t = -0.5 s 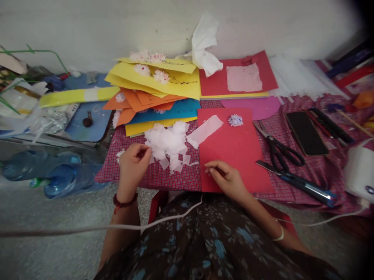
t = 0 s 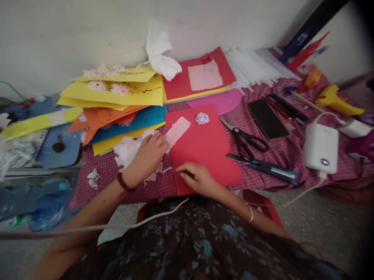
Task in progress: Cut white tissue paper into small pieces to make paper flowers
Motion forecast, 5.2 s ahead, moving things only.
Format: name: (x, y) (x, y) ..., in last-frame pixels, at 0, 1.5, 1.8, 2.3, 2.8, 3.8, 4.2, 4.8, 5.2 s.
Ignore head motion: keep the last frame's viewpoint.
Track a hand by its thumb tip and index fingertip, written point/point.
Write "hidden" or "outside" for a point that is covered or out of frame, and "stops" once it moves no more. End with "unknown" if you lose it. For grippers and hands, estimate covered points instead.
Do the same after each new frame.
white tissue paper strip: (177, 131) (216, 163) (210, 163) (203, 173) (202, 182) (201, 181) (205, 185) (204, 189) (207, 193)
left hand: (162, 151)/(169, 148) (210, 171)/(204, 161) (195, 167)/(187, 163) (187, 170)/(185, 167) (184, 184)/(180, 185) (186, 177)/(179, 175) (186, 183)/(185, 185) (183, 187)/(178, 181) (194, 188)/(185, 191)
right hand: (182, 174)/(176, 175) (220, 154)/(216, 141) (225, 158)/(225, 157) (213, 170)/(214, 170) (222, 172)/(218, 174) (227, 178)/(223, 185) (226, 180)/(232, 189) (227, 188)/(233, 196) (223, 192)/(229, 200)

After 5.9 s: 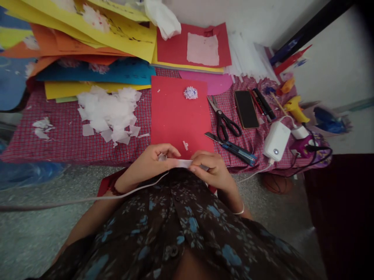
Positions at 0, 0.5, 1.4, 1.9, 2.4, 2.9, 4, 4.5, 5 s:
white tissue paper strip: (183, 163) (184, 127) (151, 135) (118, 157) (125, 133) (135, 131) (141, 138) (143, 131) (144, 131)
black scissors: (221, 118) (221, 118) (223, 120) (224, 120) (214, 135) (196, 161) (191, 159) stops
left hand: (178, 159)/(179, 160) (137, 124)/(139, 131) (165, 134)/(161, 133) (145, 149)/(142, 147) (133, 132)/(130, 132) (144, 131)/(141, 131) (155, 140)/(158, 138) (159, 138)/(160, 129) (153, 137)/(153, 128)
right hand: (188, 168)/(193, 174) (197, 148)/(191, 145) (234, 141)/(234, 130) (223, 129)/(227, 117) unknown

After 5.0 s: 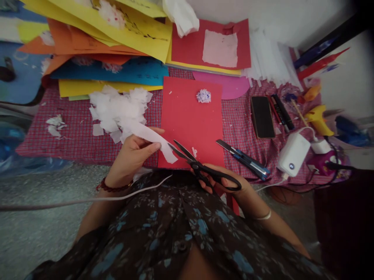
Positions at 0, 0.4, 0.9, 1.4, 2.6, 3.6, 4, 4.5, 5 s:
white tissue paper strip: (153, 137) (155, 142) (163, 147) (164, 148) (165, 145) (169, 154) (167, 155) (165, 151) (142, 142)
black scissors: (202, 168) (198, 169) (190, 165) (191, 166) (195, 167) (186, 164) (186, 163) (184, 160) (185, 157)
left hand: (162, 144)/(163, 133) (168, 151)/(171, 143) (176, 158)/(178, 153) (174, 157)/(177, 148) (156, 139)/(155, 148) (170, 152)/(168, 151) (162, 141)/(158, 139) (159, 139)/(153, 139) (138, 124)/(131, 117)
right hand: (227, 183)/(197, 174) (222, 183)/(193, 176) (213, 180)/(189, 176) (205, 178)/(188, 175) (215, 181)/(193, 178) (203, 182)/(183, 174) (204, 179)/(183, 174) (197, 176)/(180, 170) (196, 179)/(180, 157)

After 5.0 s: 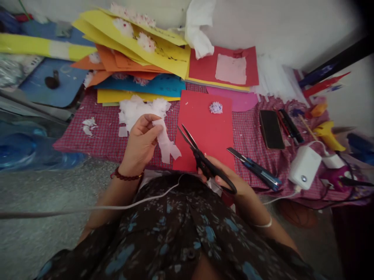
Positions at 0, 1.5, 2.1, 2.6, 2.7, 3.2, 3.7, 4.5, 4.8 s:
white tissue paper strip: (165, 142) (172, 126) (159, 115) (131, 122) (128, 121) (132, 128) (135, 128) (129, 120) (131, 123)
black scissors: (202, 159) (204, 137) (196, 123) (180, 128) (180, 131) (169, 134) (167, 132) (174, 137) (171, 140)
left hand: (164, 127)/(158, 121) (184, 110)/(182, 114) (161, 101)/(166, 115) (140, 110)/(136, 112) (137, 108)/(133, 110) (141, 114)/(136, 119) (142, 121)/(139, 121) (122, 94)/(136, 111) (123, 93)/(141, 114)
right hand: (213, 179)/(196, 159) (208, 149)/(198, 139) (203, 133)/(199, 135) (187, 138)/(178, 134) (187, 144)/(176, 134) (171, 147)/(165, 136) (168, 145)/(164, 136) (177, 149)/(172, 139) (177, 153)/(170, 142)

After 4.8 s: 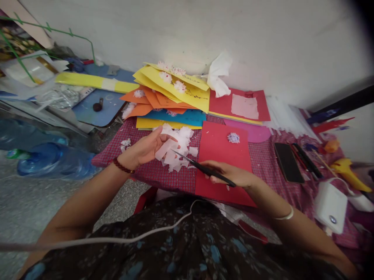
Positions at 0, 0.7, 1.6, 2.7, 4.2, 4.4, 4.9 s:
white tissue paper strip: (167, 149) (169, 152) (173, 149) (175, 141) (181, 151) hidden hidden
black scissors: (200, 166) (199, 166) (199, 162) (205, 166) (222, 181) (223, 184) (218, 184)
left hand: (164, 125)/(175, 142) (170, 125)/(180, 144) (175, 146)/(177, 140) (173, 144)/(172, 137) (185, 150)/(178, 150) (176, 152)/(176, 151) (173, 164)/(172, 157)
right hand: (209, 180)/(196, 167) (208, 179)/(195, 168) (204, 173)/(195, 166) (211, 180)/(200, 165) (236, 196)/(220, 188) (233, 199)/(216, 186) (229, 197)/(219, 196)

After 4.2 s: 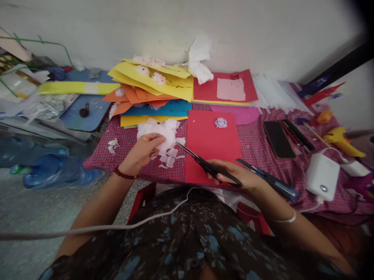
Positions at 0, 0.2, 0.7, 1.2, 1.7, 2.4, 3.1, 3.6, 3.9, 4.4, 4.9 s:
black scissors: (205, 165) (208, 169) (203, 169) (195, 167) (186, 168) (191, 170) (189, 171) (185, 170) (182, 171) (181, 173) (180, 175)
left hand: (167, 141)/(162, 143) (162, 145)/(162, 144) (161, 157)/(161, 151) (157, 150)/(158, 151) (166, 159)/(167, 163) (172, 157)/(174, 160) (168, 157)/(169, 160) (102, 141)/(109, 141) (135, 148)/(135, 140) (136, 149)/(137, 146) (143, 143)/(145, 144)
right hand: (215, 177)/(206, 173) (215, 181)/(203, 172) (212, 179)/(206, 180) (206, 179)/(199, 183) (189, 176)/(190, 181) (195, 180)/(190, 180) (193, 180)/(189, 179) (193, 181)/(186, 183) (190, 182)/(184, 183) (189, 184)/(184, 186) (189, 185)/(183, 186)

